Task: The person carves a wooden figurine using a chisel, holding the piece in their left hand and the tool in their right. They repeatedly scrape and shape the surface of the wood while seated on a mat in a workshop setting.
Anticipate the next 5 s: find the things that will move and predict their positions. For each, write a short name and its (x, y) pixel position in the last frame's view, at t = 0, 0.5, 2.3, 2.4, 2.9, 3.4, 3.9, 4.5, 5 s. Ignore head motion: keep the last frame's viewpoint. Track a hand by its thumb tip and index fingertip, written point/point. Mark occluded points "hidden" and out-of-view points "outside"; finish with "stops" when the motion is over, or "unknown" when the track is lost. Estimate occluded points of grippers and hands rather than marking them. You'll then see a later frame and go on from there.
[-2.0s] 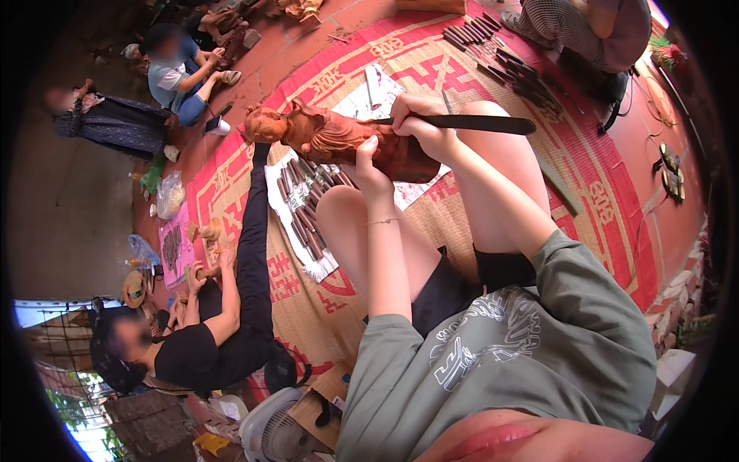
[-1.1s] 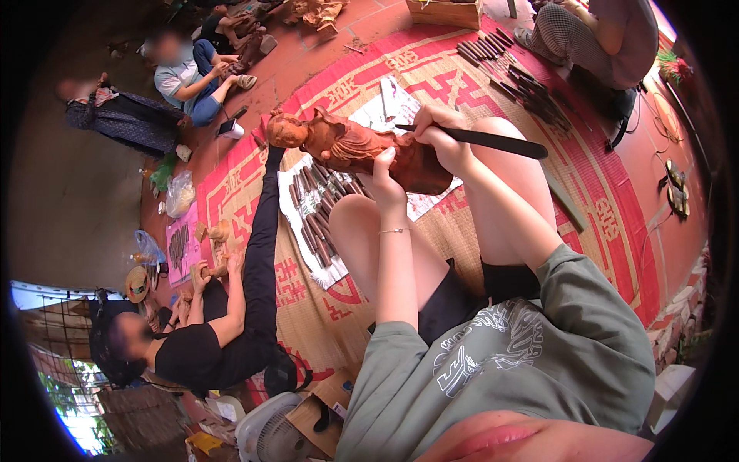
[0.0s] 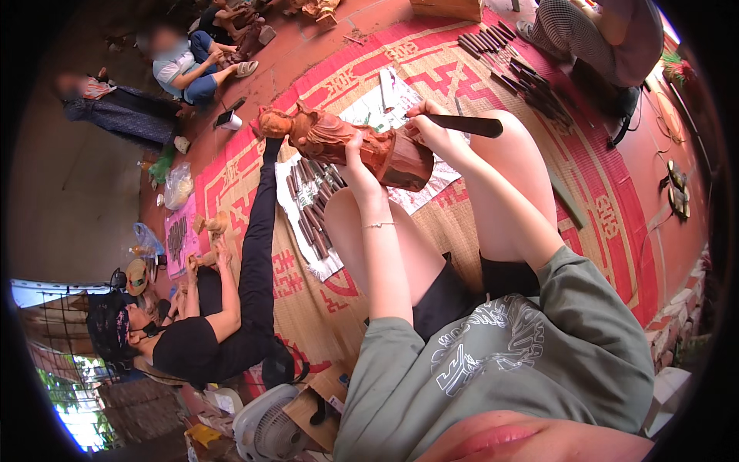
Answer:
reddish-brown wooden figurine: (345, 143) (344, 140) (372, 155) stops
long flat dark metal chisel: (455, 122) (464, 119) (447, 165) (448, 165) (471, 139) (466, 138) (470, 123) stops
left hand: (357, 137)/(344, 126) (327, 139)/(332, 120) (332, 148)/(356, 122) (332, 148)/(357, 122) (330, 145)/(352, 119) (327, 148)/(351, 119) stops
right hand: (415, 117)/(409, 116) (408, 124)/(398, 127) (387, 164)/(395, 156) (388, 165)/(395, 156) (410, 163)/(417, 158) (410, 161)/(419, 157) (414, 158)/(424, 154) stops

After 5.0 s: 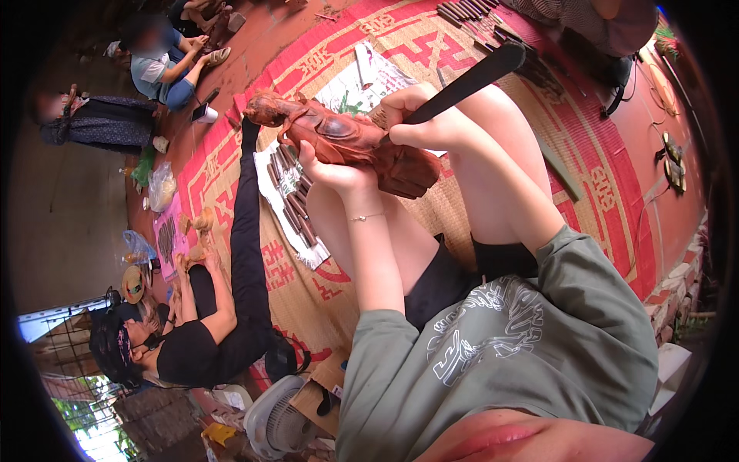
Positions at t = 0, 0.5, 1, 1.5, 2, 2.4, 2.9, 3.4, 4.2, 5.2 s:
long flat dark metal chisel: (454, 94) (437, 131) (440, 130) (443, 127) (432, 136) (440, 124) (437, 129) (442, 134) (438, 120) (439, 119)
left hand: (299, 143)/(320, 107) (289, 151)/(308, 108) (285, 152)/(311, 109) (295, 146)/(318, 108) (300, 142)/(325, 105) (291, 147)/(314, 106) (291, 148)/(309, 109) (291, 150)/(308, 109) (298, 145)/(324, 108) (302, 141)/(335, 107)
right hand: (395, 135)/(405, 131) (372, 152)/(377, 144) (373, 150)/(377, 141) (371, 145)/(373, 139) (363, 145)/(369, 140) (373, 141)/(378, 139) (373, 147)/(377, 144) (372, 148)/(377, 144) (366, 140)/(373, 138) (367, 136)/(375, 134)

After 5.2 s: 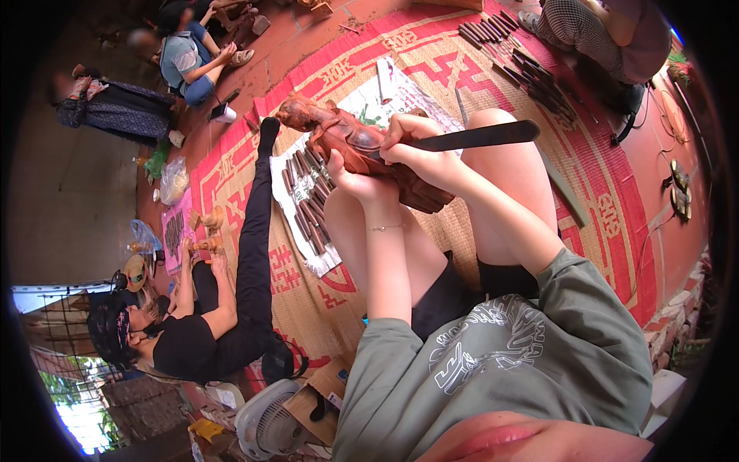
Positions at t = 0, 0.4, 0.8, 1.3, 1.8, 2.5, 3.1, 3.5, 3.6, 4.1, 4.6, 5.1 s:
long flat dark metal chisel: (456, 141) (465, 128) (467, 134) (467, 137) (471, 131) (460, 144) (473, 132) (469, 137) (469, 137) (474, 128) (468, 140) (473, 131)
left hand: (324, 152)/(357, 122) (311, 160)/(337, 123) (315, 158)/(340, 124) (317, 157)/(341, 122) (320, 155)/(343, 121) (304, 165)/(335, 126) (312, 162)/(337, 119) (320, 159)/(343, 118) (319, 159)/(344, 119) (322, 155)/(352, 118) (308, 164)/(334, 127) (308, 164)/(330, 127)
right hand: (387, 153)/(394, 152) (398, 149)/(403, 151) (397, 154)/(405, 154) (401, 156)/(406, 153) (405, 155)/(415, 154) (393, 157)/(400, 156) (406, 141)/(413, 132) (404, 146)/(412, 138) (404, 148)/(414, 141) (404, 148)/(421, 146) (404, 159)/(416, 155) (401, 150)/(417, 149)

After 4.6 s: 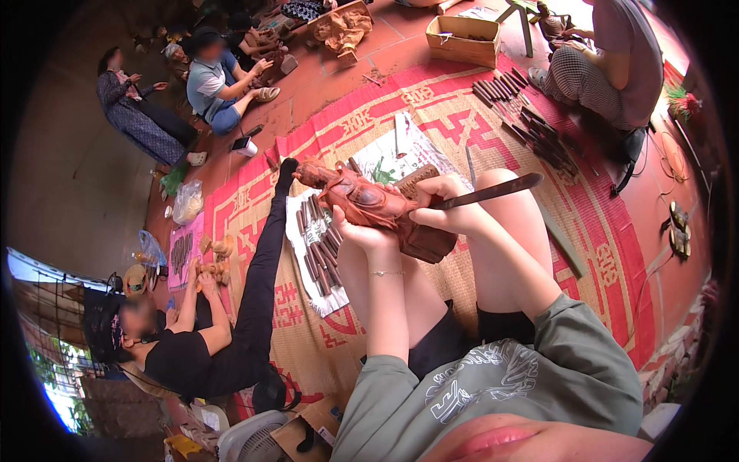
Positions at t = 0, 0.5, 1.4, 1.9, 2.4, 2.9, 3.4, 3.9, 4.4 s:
long flat dark metal chisel: (473, 198) (479, 189) (477, 180) (477, 185) (472, 191) (470, 198) (476, 187) (472, 191) (479, 182)

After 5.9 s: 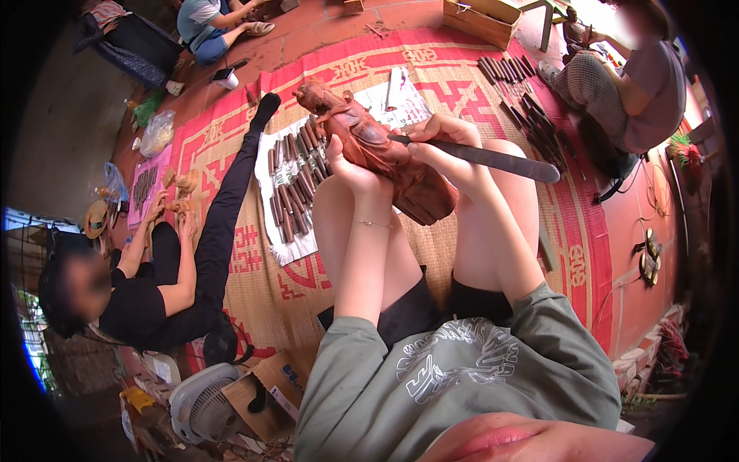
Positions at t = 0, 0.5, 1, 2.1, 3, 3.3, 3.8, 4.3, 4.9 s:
reddish-brown wooden figurine: (376, 151) (381, 146) (381, 146) (392, 150) stops
long flat dark metal chisel: (475, 156) (460, 158) (476, 149) (484, 172) (473, 167) (486, 169) (478, 168) (487, 170) (477, 164)
left hand: (328, 137)/(357, 110) (347, 135)/(372, 111) (340, 137)/(368, 110) (340, 145)/(367, 103) stops
right hand: (412, 145)/(418, 143) (400, 143)/(405, 143) (412, 142)/(420, 143) (422, 139)/(439, 147) (417, 137)/(432, 144) (424, 140)/(438, 147) (423, 139)/(437, 145) (425, 141)/(443, 148) (417, 134)/(431, 139)

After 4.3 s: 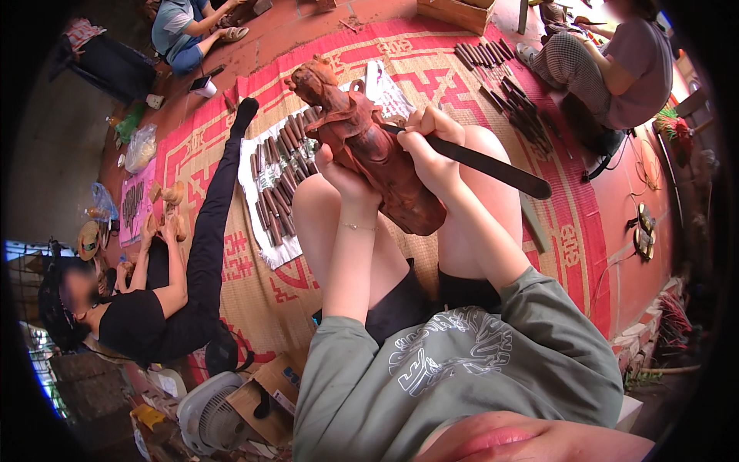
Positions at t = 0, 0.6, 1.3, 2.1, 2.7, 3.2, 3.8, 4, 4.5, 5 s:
long flat dark metal chisel: (466, 157) (456, 152) (455, 147) (460, 152) (463, 155) (466, 153) (462, 151) (456, 154) (456, 155) (478, 150)
left hand: (316, 145)/(343, 100) (318, 144)/(343, 102) (310, 146)/(341, 101) (316, 146)/(345, 97) (317, 145)/(344, 104) (316, 146)/(348, 103) (317, 145)/(346, 103) (319, 146)/(346, 102) (315, 146)/(343, 103) (313, 143)/(358, 102)
right hand: (400, 132)/(419, 139) (391, 126)/(406, 130) (393, 125)/(409, 129) (395, 128)/(414, 133) (400, 132)/(420, 139) (402, 131)/(416, 137) (401, 130)/(419, 136) (399, 132)/(418, 137) (398, 132)/(417, 137) (415, 126)/(431, 131)

